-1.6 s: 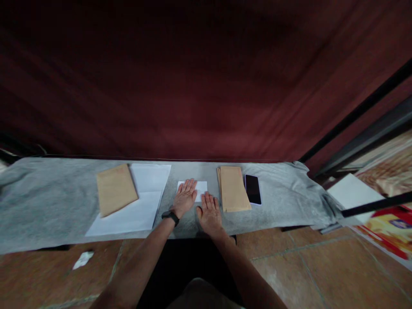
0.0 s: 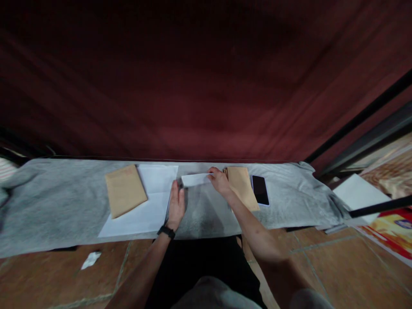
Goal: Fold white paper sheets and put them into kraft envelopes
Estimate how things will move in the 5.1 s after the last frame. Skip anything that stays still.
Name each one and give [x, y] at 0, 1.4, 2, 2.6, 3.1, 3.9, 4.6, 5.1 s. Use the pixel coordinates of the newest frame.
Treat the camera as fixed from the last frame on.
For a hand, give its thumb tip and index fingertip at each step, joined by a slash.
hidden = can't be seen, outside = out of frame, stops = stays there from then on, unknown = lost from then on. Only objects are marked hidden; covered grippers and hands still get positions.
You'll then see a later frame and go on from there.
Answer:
folded white paper: [196, 179] [202, 198] [203, 198] [202, 199] [203, 199] [203, 198] [203, 197] [208, 180]
left hand: [182, 192]/[176, 181] [196, 202]/[193, 190] [200, 206]/[199, 194] [207, 214]/[207, 201] [204, 215]/[206, 201] [208, 206]/[208, 194] [195, 194]/[196, 188] [193, 188]/[198, 186]
right hand: [210, 178]/[206, 176] [206, 200]/[211, 189] [209, 200]/[215, 189] [210, 201]/[214, 190] [204, 214]/[207, 201] [210, 215]/[215, 203] [210, 216]/[215, 202] [220, 213]/[221, 197]

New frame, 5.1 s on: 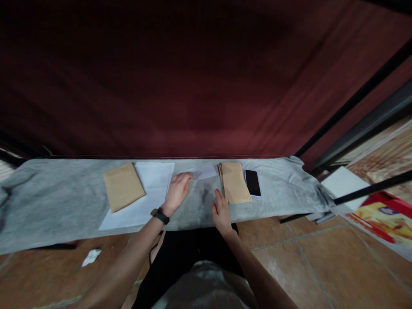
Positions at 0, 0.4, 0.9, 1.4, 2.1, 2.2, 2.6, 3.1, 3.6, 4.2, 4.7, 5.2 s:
folded white paper: [202, 175] [196, 196] [196, 196] [198, 197] [197, 190] stops
left hand: [188, 182]/[193, 181] [181, 208]/[191, 200] [199, 206]/[202, 196] [193, 202]/[189, 190] [197, 197]/[193, 186] [199, 197]/[196, 186] [197, 196]/[198, 186] [191, 193]/[188, 183] [191, 202]/[196, 195] [202, 195]/[199, 186] [196, 196]/[196, 185] [208, 190]/[210, 184]
right hand: [215, 205]/[216, 190] [203, 213]/[202, 202] [202, 202]/[202, 194] [210, 197]/[212, 189] [210, 186]/[211, 184] [211, 186]/[211, 183] [198, 190]/[199, 183] [204, 193]/[210, 183] [204, 192]/[210, 182] [206, 193]/[210, 183] [201, 197]/[204, 187] [207, 202]/[207, 191]

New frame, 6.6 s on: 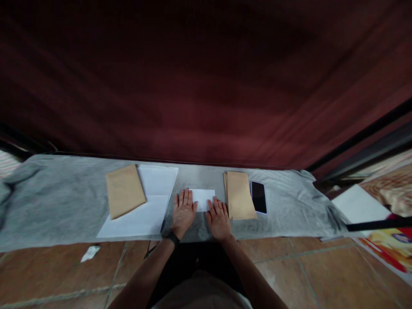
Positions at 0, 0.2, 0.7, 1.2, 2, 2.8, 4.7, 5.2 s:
left hand: [197, 203]/[193, 191] [211, 205]/[212, 195] [209, 203]/[210, 192] [195, 207]/[197, 194] stops
right hand: [208, 213]/[209, 201] [208, 214]/[209, 202] [208, 214]/[209, 202] [201, 207]/[201, 197] [210, 213]/[211, 201] [209, 201]/[209, 192] [248, 217]/[248, 211] [247, 217]/[249, 209]

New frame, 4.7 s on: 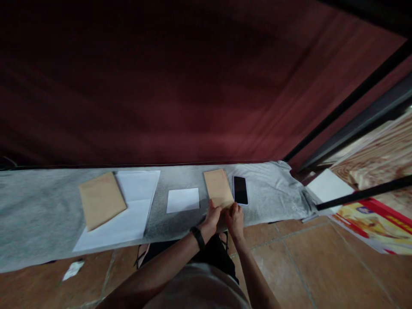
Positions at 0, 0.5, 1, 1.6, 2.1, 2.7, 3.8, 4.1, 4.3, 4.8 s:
kraft envelope: [102, 200] [102, 200] [102, 200] [102, 200] [102, 200] [102, 200] [79, 205] [72, 206] [73, 205] [157, 202]
right hand: [230, 210]/[231, 205] [229, 210]/[231, 203] [226, 213]/[230, 201] [190, 207]/[193, 195] [192, 205]/[193, 194] stops

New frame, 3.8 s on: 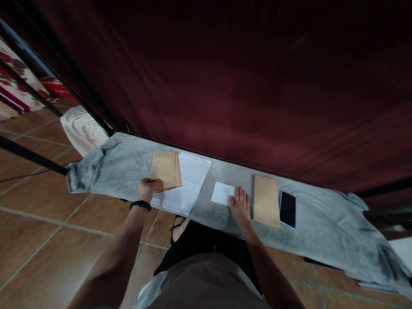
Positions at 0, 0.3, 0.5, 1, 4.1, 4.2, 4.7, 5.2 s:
kraft envelope: [158, 168] [155, 167] [159, 167] [209, 187] [221, 210] [216, 204] [191, 198] [178, 204]

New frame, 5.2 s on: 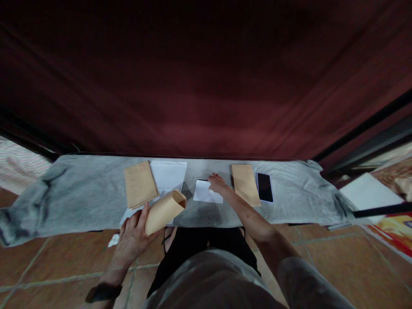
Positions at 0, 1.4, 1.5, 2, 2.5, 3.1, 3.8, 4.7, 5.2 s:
folded white paper: [209, 191] [214, 179] [216, 178] [221, 174] [220, 178] [218, 181] [219, 184] [219, 185] hidden
kraft envelope: [157, 216] [177, 204] [180, 204] [187, 202] [187, 202] [188, 198] [190, 197] [197, 196] [201, 180]
left hand: [157, 226]/[146, 204] [178, 212]/[167, 192] [178, 212]/[171, 193] [188, 213]/[177, 192] [189, 212]/[175, 192] [187, 209]/[175, 189] [190, 208]/[181, 187] [196, 208]/[190, 185] [198, 202]/[183, 184]
right hand: [210, 189]/[206, 182] [216, 185]/[218, 179] [218, 183]/[220, 178] [222, 180]/[225, 175] unknown

